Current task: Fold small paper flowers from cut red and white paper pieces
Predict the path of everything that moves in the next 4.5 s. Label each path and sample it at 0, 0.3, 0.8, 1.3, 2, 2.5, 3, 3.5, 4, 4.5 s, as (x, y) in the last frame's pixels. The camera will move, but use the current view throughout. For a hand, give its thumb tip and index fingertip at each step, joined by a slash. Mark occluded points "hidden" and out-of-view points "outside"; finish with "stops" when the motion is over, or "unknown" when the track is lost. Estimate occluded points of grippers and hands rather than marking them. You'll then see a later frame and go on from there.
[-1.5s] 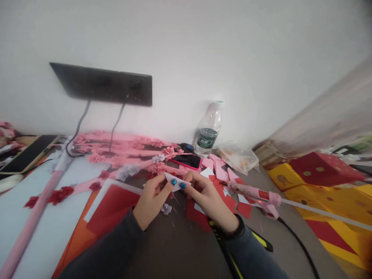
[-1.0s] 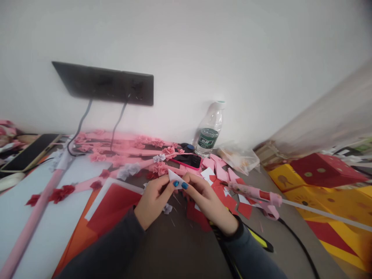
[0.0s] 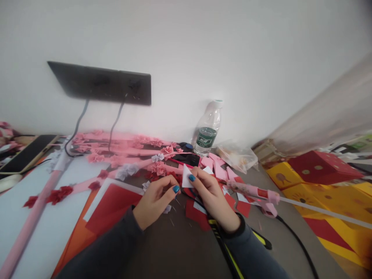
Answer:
small folded white paper: (187, 178) (181, 183) (181, 185) (186, 205) (174, 184) (180, 180) (181, 179) (180, 178) (175, 174) (178, 182)
left hand: (179, 185)/(176, 196) (181, 190)/(173, 199) (183, 190)/(179, 201) (182, 211)/(172, 216) (179, 184)/(179, 187) (179, 183)/(180, 184) (177, 183)/(184, 181) (175, 182)/(181, 177) (174, 177)/(176, 172) (179, 179)/(182, 181)
right hand: (190, 174)/(194, 188) (184, 178)/(188, 193) (185, 180)/(188, 195) (181, 185)/(190, 198) (181, 182)/(183, 188) (184, 177)/(190, 178) (182, 179)/(187, 177) (183, 180)/(181, 171) (184, 181)/(178, 165) (185, 181)/(182, 186)

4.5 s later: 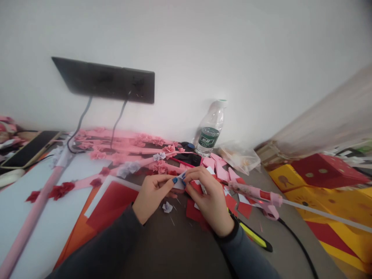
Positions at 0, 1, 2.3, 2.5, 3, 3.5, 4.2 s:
small folded white paper: (180, 181) (177, 177) (182, 193) (182, 191) (178, 185) (179, 191) (181, 183)
left hand: (180, 178)/(183, 181) (179, 176)/(176, 178) (186, 187)/(176, 193) (183, 183)/(172, 192) (178, 176)/(172, 185) (180, 177)/(174, 188) (183, 182)/(184, 183)
right hand: (186, 180)/(184, 186) (183, 180)/(182, 184) (184, 179)/(185, 189) (188, 177)/(184, 182) (187, 182)/(178, 183) (184, 186)/(177, 189) (184, 178)/(187, 182)

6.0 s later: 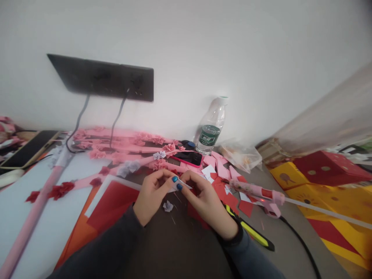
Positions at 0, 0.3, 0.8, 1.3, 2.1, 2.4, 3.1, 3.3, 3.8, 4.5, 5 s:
left hand: (177, 176)/(177, 180) (176, 176)/(175, 179) (176, 175)/(175, 179) (177, 177)/(176, 182) (181, 179)/(178, 179) (181, 177)/(177, 179) (185, 183)/(186, 176) (184, 180)/(185, 175) (180, 176)/(179, 174) (181, 182)/(178, 181) (177, 178)/(181, 179)
right hand: (179, 183)/(182, 189) (178, 184)/(178, 189) (178, 186)/(180, 191) (183, 182)/(185, 190) (182, 180)/(179, 174) (185, 178)/(178, 173) (190, 176)/(185, 177) (187, 176)/(183, 179) (188, 181)/(177, 180) (187, 175)/(188, 180) (182, 182)/(188, 195)

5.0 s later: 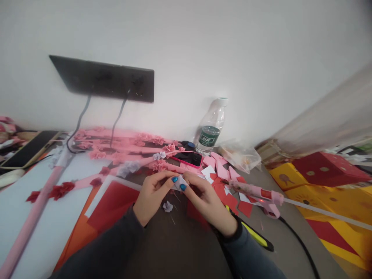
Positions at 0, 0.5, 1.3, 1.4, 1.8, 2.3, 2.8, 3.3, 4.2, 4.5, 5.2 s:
left hand: (177, 179)/(181, 179) (176, 182)/(183, 173) (176, 182)/(186, 173) (175, 182)/(186, 173) (175, 184)/(187, 171) (175, 185)/(187, 175) (174, 185)/(180, 184) (182, 178)/(179, 188) (182, 181)/(173, 190) (184, 184)/(174, 194) (184, 184)/(178, 201)

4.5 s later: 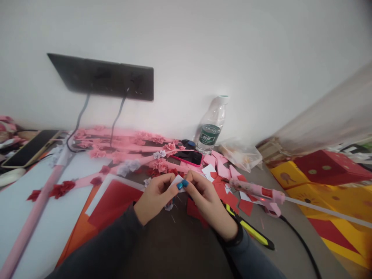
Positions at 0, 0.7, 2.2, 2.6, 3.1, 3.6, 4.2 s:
left hand: (184, 182)/(174, 193) (184, 182)/(178, 200) (182, 181)/(186, 181) (182, 184)/(186, 181) (180, 182)/(186, 182) (181, 181)/(176, 182) (181, 181)/(177, 187)
right hand: (183, 178)/(189, 191) (187, 176)/(191, 191) (188, 177)/(187, 183) (187, 178)/(188, 181) (186, 179)/(187, 183) (184, 177)/(185, 182) (181, 181)/(185, 191)

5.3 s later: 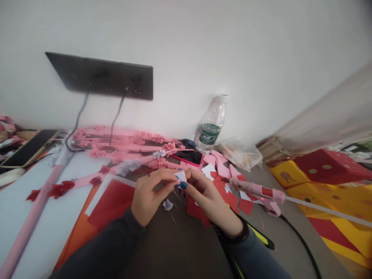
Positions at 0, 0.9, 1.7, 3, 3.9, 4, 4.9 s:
small folded white paper: (181, 177) (182, 179) (181, 180) (179, 181) (175, 190) (180, 180) (174, 178)
left hand: (176, 180)/(177, 181) (179, 182)/(179, 178) (179, 183)/(178, 176) (180, 179)/(179, 170) (179, 176)/(175, 170) (181, 177)/(177, 173) (181, 183)/(177, 182)
right hand: (181, 181)/(184, 188) (183, 178)/(186, 185) (183, 179)/(185, 184) (179, 181)/(182, 186) (176, 186)/(179, 190) (177, 184)/(179, 186) (189, 178)/(184, 181)

